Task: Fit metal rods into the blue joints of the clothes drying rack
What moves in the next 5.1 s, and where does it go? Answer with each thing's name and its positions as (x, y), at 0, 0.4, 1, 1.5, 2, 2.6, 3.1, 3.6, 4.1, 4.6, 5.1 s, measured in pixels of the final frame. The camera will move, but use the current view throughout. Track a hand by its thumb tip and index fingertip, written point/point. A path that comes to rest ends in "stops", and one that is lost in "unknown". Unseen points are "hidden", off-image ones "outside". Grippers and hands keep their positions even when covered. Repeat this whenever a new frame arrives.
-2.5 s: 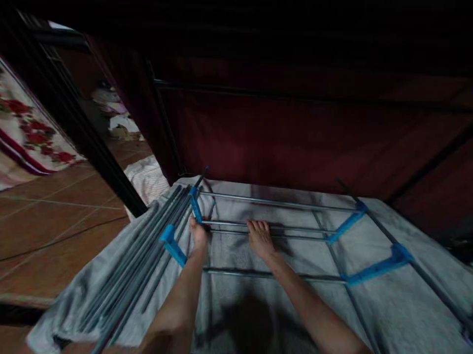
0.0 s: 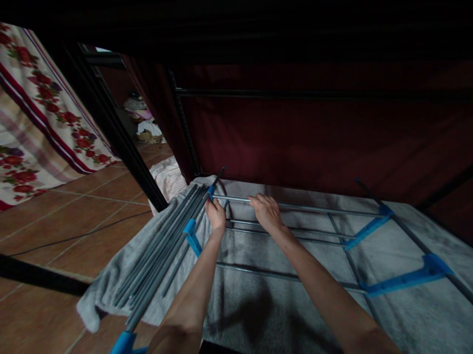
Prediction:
right hand: (251, 204)/(247, 200) (250, 204)/(247, 201) (251, 203)/(247, 201) (251, 203)/(247, 201) (250, 207)/(246, 199) (308, 209)/(302, 202) (354, 209)/(357, 193) (369, 209)/(385, 210) (368, 210)/(385, 205) (366, 210)/(382, 205) (332, 225)/(335, 213)

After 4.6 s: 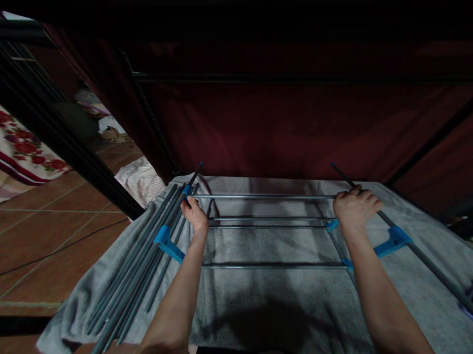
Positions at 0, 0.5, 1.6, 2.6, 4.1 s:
left hand: (188, 197)/(194, 201) (189, 197)/(194, 200) (205, 227)/(197, 219) (223, 220)/(223, 220) (205, 226)/(205, 218)
right hand: (345, 194)/(358, 187) (316, 212)/(318, 199) (283, 223)/(280, 220) (278, 220)/(279, 220) (331, 225)/(333, 217)

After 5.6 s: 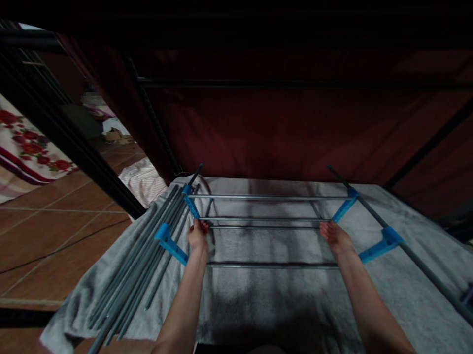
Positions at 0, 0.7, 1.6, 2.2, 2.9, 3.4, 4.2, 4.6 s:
left hand: (196, 218)/(201, 221) (203, 218)/(203, 220) (210, 233)/(213, 223) (207, 235)/(211, 224) (208, 235)/(212, 225) (209, 235)/(211, 224) (207, 230)/(209, 226) (206, 230)/(209, 226)

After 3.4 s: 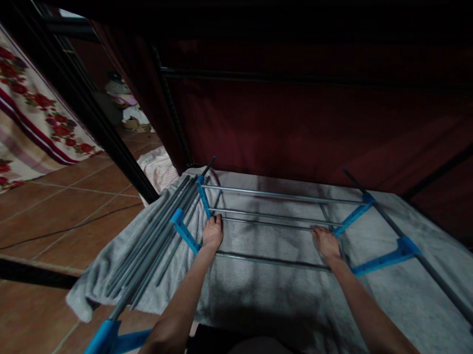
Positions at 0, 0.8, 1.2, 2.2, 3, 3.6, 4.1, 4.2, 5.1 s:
right hand: (315, 234)/(310, 229) (325, 246)/(325, 232) (325, 246)/(325, 231) (325, 246)/(325, 232) (325, 247)/(325, 231) (325, 246)/(324, 232) (323, 239)/(321, 228) (323, 238)/(321, 228) (323, 235)/(316, 229)

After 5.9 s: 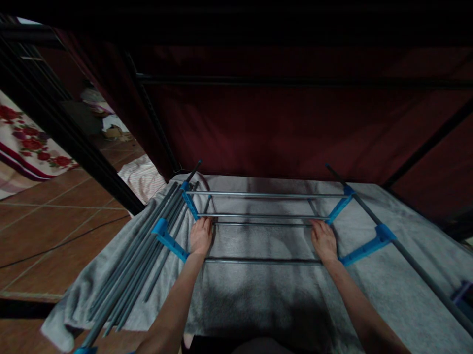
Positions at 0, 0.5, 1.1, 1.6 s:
right hand: (314, 231)/(308, 221) (315, 222)/(310, 217) stops

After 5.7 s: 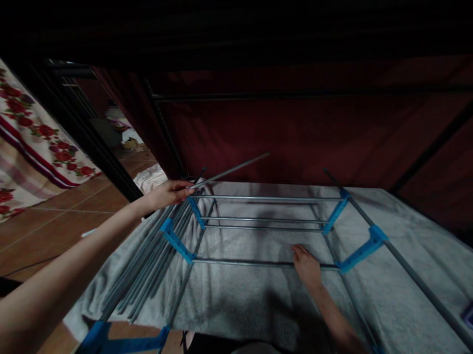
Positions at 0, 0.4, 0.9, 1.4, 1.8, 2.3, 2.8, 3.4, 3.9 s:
gray metal rod: (188, 190) (229, 205) (255, 216) (256, 229) (256, 239) (254, 241) (254, 240) (263, 234) (265, 231)
left hand: (201, 194)/(200, 196) (234, 211)/(236, 213) (260, 221)/(265, 221) unknown
right hand: (297, 254)/(291, 250) (297, 254)/(291, 250) (297, 254)/(291, 250) (305, 245)/(302, 243) (311, 239)/(314, 241) (311, 236)/(316, 240) (313, 234)/(319, 238) (321, 219)/(325, 221) (323, 214)/(327, 217)

